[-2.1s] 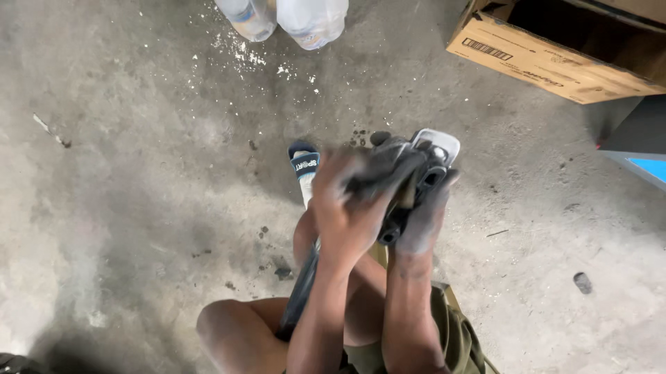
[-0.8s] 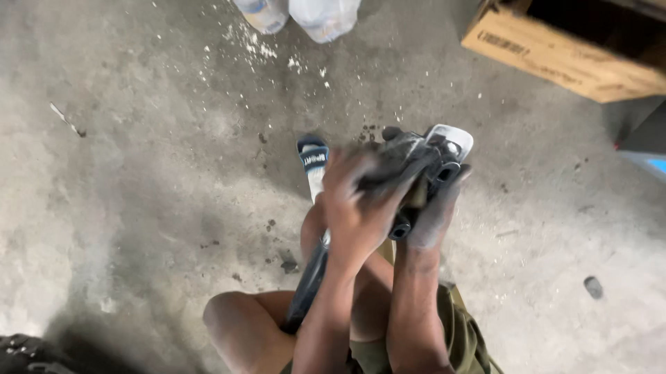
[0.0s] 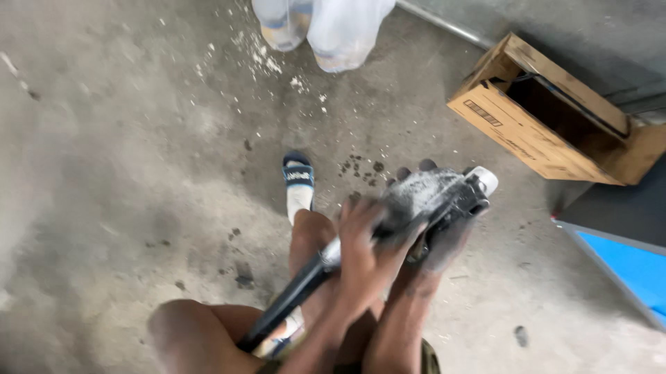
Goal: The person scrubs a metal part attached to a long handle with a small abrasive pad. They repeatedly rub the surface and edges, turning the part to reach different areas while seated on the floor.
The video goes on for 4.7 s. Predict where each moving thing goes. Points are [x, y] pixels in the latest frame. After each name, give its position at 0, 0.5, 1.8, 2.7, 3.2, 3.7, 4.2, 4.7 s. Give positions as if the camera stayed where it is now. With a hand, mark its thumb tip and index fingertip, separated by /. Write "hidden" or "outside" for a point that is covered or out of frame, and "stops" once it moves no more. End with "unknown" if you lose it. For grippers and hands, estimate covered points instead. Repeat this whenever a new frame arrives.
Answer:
long black bar with metal end bracket: [433, 204] [428, 207] [455, 221] [443, 227] [435, 229] [436, 232] [432, 224] [422, 213]
folded tan sandpaper: [395, 226] [396, 255] [405, 223] [420, 183] [437, 170] [443, 171] [415, 197] [404, 198]
left hand: [433, 217]/[414, 209] [389, 251]/[389, 241] [444, 216]/[427, 187] [419, 193]/[410, 174] [420, 214]/[434, 186] [421, 217]/[436, 188] [412, 229]/[428, 198] [406, 228]/[424, 200]
right hand: [485, 213]/[464, 176] [486, 214]/[458, 178] [480, 226]/[455, 197] [489, 229]/[453, 205] [479, 227]/[449, 193] [460, 227]/[447, 203] [465, 225]/[454, 198] [461, 214]/[441, 187]

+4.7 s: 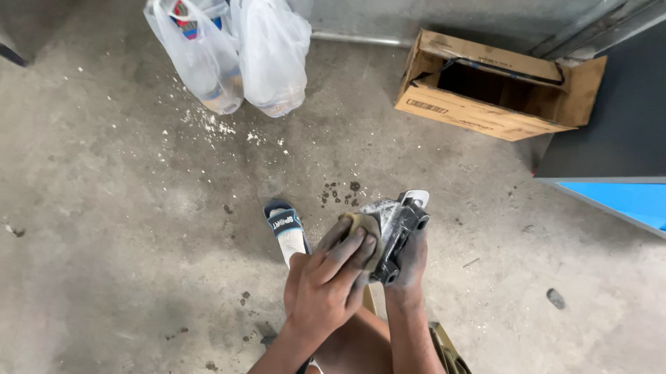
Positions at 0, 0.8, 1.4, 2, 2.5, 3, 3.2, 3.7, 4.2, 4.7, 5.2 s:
long black bar with metal end bracket: [393, 233] [391, 228] [403, 226] [390, 226] [401, 229] [399, 223] [384, 224] [390, 227] [403, 226] [410, 238] [414, 252]
folded tan sandpaper: [363, 233] [367, 229] [389, 198] [362, 233] [382, 199] [374, 219] [352, 242] [355, 223] [385, 191] [400, 197] [408, 197]
left hand: [375, 259]/[380, 229] [379, 249]/[387, 221] [379, 248]/[385, 222] [379, 248]/[379, 229] [384, 247]/[386, 227] [379, 255]/[386, 230] [367, 260]/[371, 233] [371, 256]/[372, 236] [385, 231]/[384, 218] [391, 233]/[397, 205] [409, 227]/[412, 205]
right hand: [427, 222]/[402, 201] [424, 214]/[395, 200] [421, 216]/[398, 200] [423, 216]/[395, 201] [422, 213]/[399, 197] [419, 215]/[394, 198] [420, 213]/[392, 197] [425, 216]/[399, 195] [424, 219]/[402, 199] [429, 221]/[410, 205] [425, 237]/[419, 208]

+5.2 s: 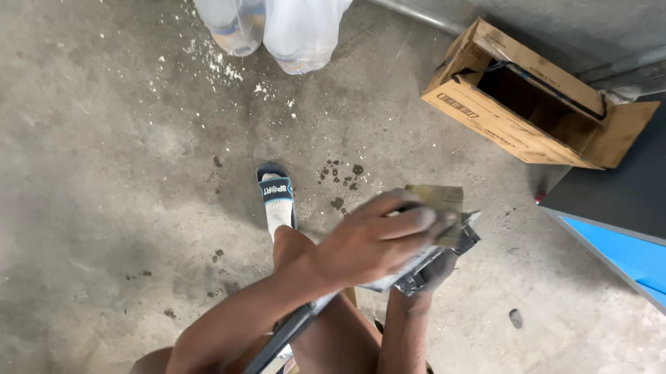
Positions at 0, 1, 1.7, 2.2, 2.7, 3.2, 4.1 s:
long black bar with metal end bracket: [418, 264] [405, 251] [415, 246] [393, 225] [391, 230] [390, 231] [383, 230]
folded tan sandpaper: [437, 210] [384, 217] [405, 206] [351, 251] [332, 268] [342, 283] [346, 260]
left hand: [429, 242]/[441, 222] [383, 248]/[403, 221] [395, 263]/[409, 236] [362, 276]/[375, 259] [342, 291]/[351, 274] [352, 295]/[360, 280] [349, 277]/[353, 266]
right hand: [435, 251]/[434, 218] [437, 240]/[424, 217] [438, 235]/[418, 210] [437, 220]/[411, 194] [451, 230]/[420, 195] [454, 233]/[419, 200] [443, 232]/[422, 198]

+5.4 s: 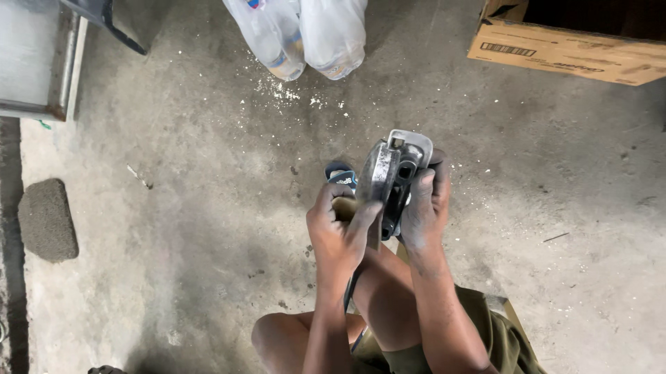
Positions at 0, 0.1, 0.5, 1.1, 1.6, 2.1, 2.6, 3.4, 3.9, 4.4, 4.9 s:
long black bar with metal end bracket: [388, 182] [388, 178] [405, 186] [404, 179] [395, 184] [397, 187] [402, 182] [396, 186] [390, 180] [372, 220] [368, 229]
folded tan sandpaper: [349, 211] [355, 205] [375, 159] [377, 177] [367, 218] [372, 232] [372, 217] [363, 240] [365, 231] [359, 258] [331, 280]
left hand: [366, 201]/[354, 199] [371, 209]/[356, 201] [395, 167]/[383, 168] [391, 180]/[377, 184] [385, 198]/[371, 203] [387, 210]/[373, 208] [391, 203]/[376, 204] [391, 213]/[373, 224] [381, 217]/[366, 222] [354, 251]/[352, 249] [319, 278]/[317, 265]
right hand: [429, 176]/[412, 161] [430, 176]/[412, 159] [435, 173]/[416, 150] [436, 170]/[426, 148] [440, 171]/[428, 151] [446, 176]/[432, 154] [449, 172]/[432, 156] [456, 170]/[437, 150] [447, 150]/[433, 130] [422, 132]/[408, 121] [439, 177]/[436, 163]

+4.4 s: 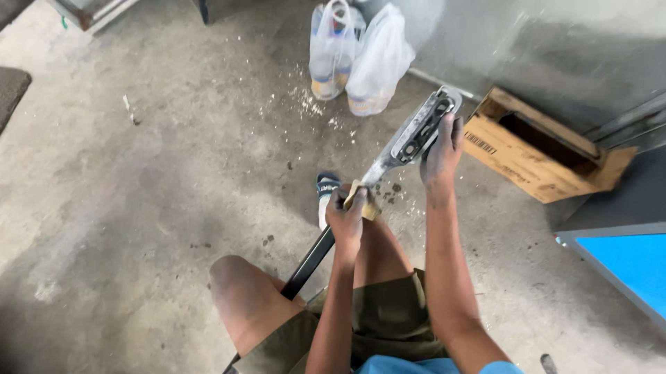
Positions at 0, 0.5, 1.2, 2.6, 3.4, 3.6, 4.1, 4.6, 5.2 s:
long black bar with metal end bracket: [418, 131] [416, 134] [416, 134] [416, 134] [416, 134] [416, 134] [416, 134] [430, 124] [423, 123]
folded tan sandpaper: [361, 199] [332, 208] [390, 220] [379, 222] [325, 221] [327, 223] [328, 221] [392, 163] [396, 168]
left hand: [361, 191]/[359, 191] [326, 199]/[327, 192] [385, 222]/[384, 220] [372, 220]/[374, 221] [318, 217]/[321, 215] [318, 218]/[319, 215] [321, 219]/[322, 215] [393, 164]/[387, 157] [401, 163]/[395, 157]
right hand: [452, 112]/[443, 106] [451, 143]/[447, 143] [396, 223]/[401, 216] [499, 190]/[459, 194] [494, 225]/[455, 222] [521, 208]/[464, 199] [512, 197]/[461, 191] [485, 129]/[450, 114] [460, 136]/[449, 124]

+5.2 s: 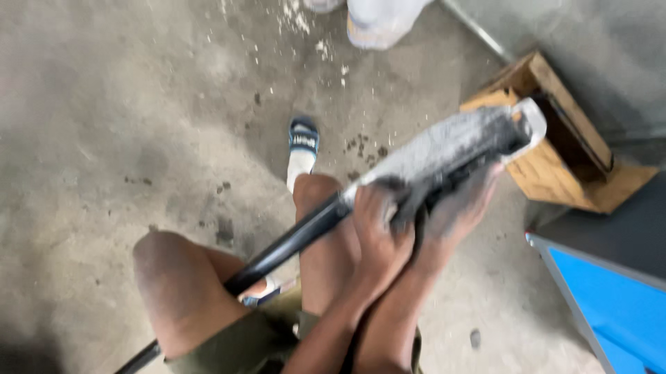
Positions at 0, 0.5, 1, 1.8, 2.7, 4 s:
long black bar with metal end bracket: [458, 151] [464, 152] [458, 152] [461, 158] [438, 169] [451, 117]
folded tan sandpaper: [400, 203] [402, 200] [394, 204] [397, 197] [387, 199] [227, 239]
left hand: [409, 194]/[403, 188] [410, 195]/[403, 188] [403, 199]/[398, 196] [414, 192]/[410, 178] [404, 199]/[408, 183] [233, 231]/[231, 227]
right hand: [500, 176]/[485, 142] [503, 177]/[494, 147] [497, 168]/[479, 147] [498, 182]/[475, 157] [478, 186]/[460, 158] [414, 268]/[390, 266]

